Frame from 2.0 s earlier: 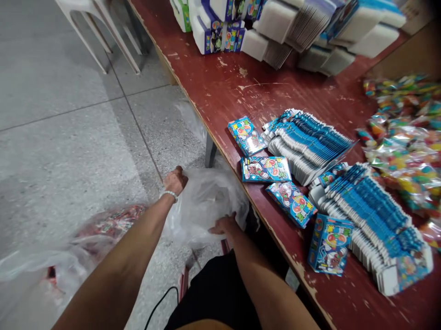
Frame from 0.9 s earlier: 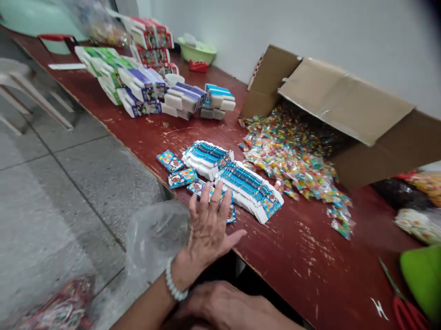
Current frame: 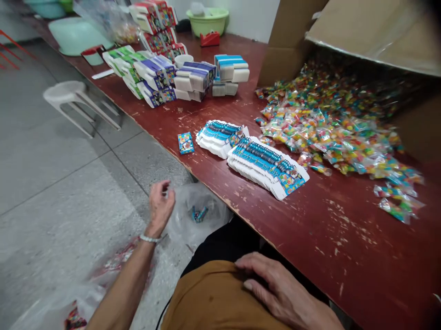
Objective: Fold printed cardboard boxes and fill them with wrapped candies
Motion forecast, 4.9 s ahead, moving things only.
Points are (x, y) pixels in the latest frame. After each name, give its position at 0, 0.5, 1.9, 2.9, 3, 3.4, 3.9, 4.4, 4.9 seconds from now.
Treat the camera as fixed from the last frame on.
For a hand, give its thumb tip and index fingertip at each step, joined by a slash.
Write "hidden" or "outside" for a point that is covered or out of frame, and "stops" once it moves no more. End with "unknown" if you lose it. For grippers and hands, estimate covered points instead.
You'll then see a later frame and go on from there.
blue printed candy box: (291, 181) (291, 181) (298, 188) (295, 246) (292, 250) (301, 275) (302, 266) (282, 223) (284, 237)
left hand: (176, 187)/(174, 179) (195, 154)/(182, 135) (295, 202)/(283, 174) (328, 289)/(329, 274) (318, 283)/(317, 275) (342, 326)/(322, 303) (310, 296)/(303, 272) (323, 247)/(297, 228) (299, 233)/(275, 209)

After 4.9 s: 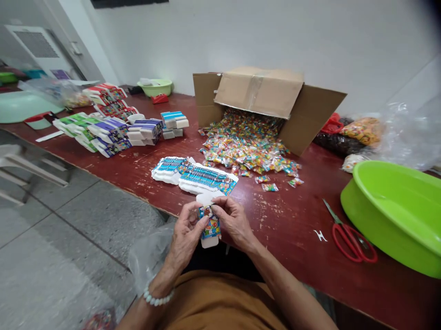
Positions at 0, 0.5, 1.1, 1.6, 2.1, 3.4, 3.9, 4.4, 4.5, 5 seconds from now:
blue printed candy box: (209, 224) (210, 227) (209, 233) (213, 262) (198, 250) (202, 256) (196, 255) (165, 245) (172, 248) hidden
wrapped candy: (269, 187) (269, 187) (269, 187) (274, 184) (217, 229) hidden hidden hidden hidden hidden
left hand: (210, 215)/(202, 207) (213, 213)/(211, 207) (207, 208)/(221, 218) (211, 244)/(209, 237) (205, 264)/(206, 247) (192, 225)/(212, 225) (198, 231)/(201, 229) (157, 228)/(156, 227) (156, 226)/(154, 225) (175, 217)/(170, 206)
right hand: (212, 206)/(213, 205) (217, 208)/(217, 211) (213, 214)/(215, 216) (263, 184)/(265, 180) (223, 219)/(221, 217) (197, 242)/(204, 241) (198, 249)/(194, 244) (224, 185)/(233, 175) (224, 186)/(233, 177) (222, 189)/(232, 177)

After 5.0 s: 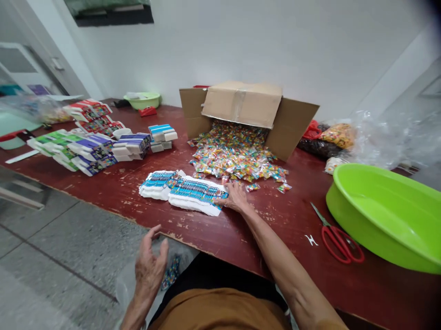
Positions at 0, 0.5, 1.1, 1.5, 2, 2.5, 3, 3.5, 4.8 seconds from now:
blue printed candy box: (218, 200) (219, 206) (225, 216) (228, 223) (223, 227) (222, 231) (191, 221) (209, 214) (210, 220)
left hand: (166, 237)/(160, 225) (211, 215)/(214, 201) (222, 221)/(216, 202) (232, 234)/(242, 227) (240, 233)/(240, 233) (234, 249)/(234, 242) (209, 223)/(208, 220) (210, 207)/(202, 199) (208, 201)/(217, 220)
right hand: (215, 201)/(224, 188) (221, 201)/(225, 192) (224, 209)/(229, 203) (229, 206)/(233, 207) (228, 217)/(230, 216) (229, 243)/(219, 219) (197, 212)/(195, 219) (210, 202)/(211, 199) (214, 206)/(216, 206)

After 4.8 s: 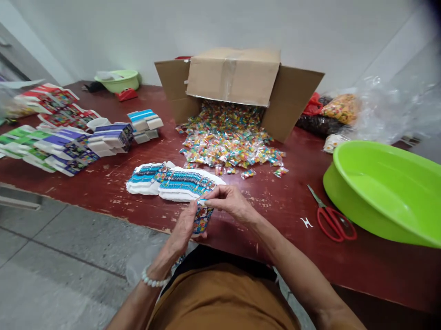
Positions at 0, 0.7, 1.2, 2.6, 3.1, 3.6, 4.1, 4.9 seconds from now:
blue printed candy box: (201, 218) (213, 217) (189, 276) (194, 239) (195, 233) (195, 233) (194, 231) (192, 225)
left hand: (197, 199)/(210, 216) (215, 202)/(215, 203) (182, 296)/(188, 275) (191, 208)/(202, 201) (191, 209)/(199, 201) (193, 211)/(203, 202) (182, 206)/(202, 199) (181, 202)/(187, 192)
right hand: (203, 204)/(207, 203) (234, 188)/(228, 184) unknown

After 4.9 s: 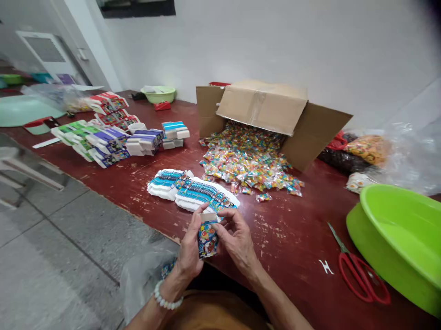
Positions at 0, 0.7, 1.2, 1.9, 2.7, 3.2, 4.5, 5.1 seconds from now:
blue printed candy box: (208, 237) (210, 242) (210, 243) (206, 242) (210, 248) (203, 243) hidden hidden
blue printed candy box: (229, 204) (229, 204) (229, 204) (229, 204) (229, 204) (229, 204) (228, 211) (226, 245)
left hand: (203, 212)/(206, 203) (207, 211)/(217, 206) (207, 213)/(220, 208) (204, 217)/(216, 206) (209, 219)/(221, 212) (204, 219)/(208, 214) (219, 221)/(223, 203) (231, 255)/(244, 254)
right hand: (215, 224)/(218, 216) (217, 226)/(216, 225) (215, 222)/(219, 229) (210, 231)/(216, 217) (215, 227)/(215, 233) (209, 242)/(207, 227) (227, 210)/(237, 199) (233, 215)/(235, 212)

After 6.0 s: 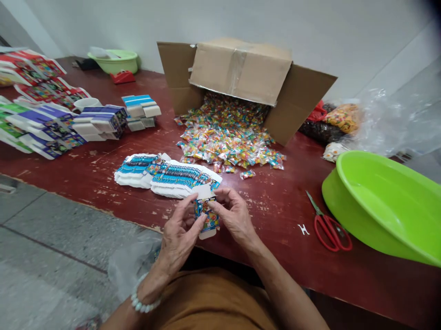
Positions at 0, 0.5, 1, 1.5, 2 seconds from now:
blue printed candy box: (207, 213) (201, 230) (201, 224) (204, 232) (169, 292)
left hand: (208, 215)/(195, 196) (203, 210)/(197, 200) (200, 203)/(213, 216) (207, 207)/(211, 201) (168, 304)/(170, 284)
right hand: (209, 202)/(214, 193) (206, 208)/(207, 201) (203, 205)/(205, 204) (207, 216)/(205, 218) (246, 174)/(249, 175)

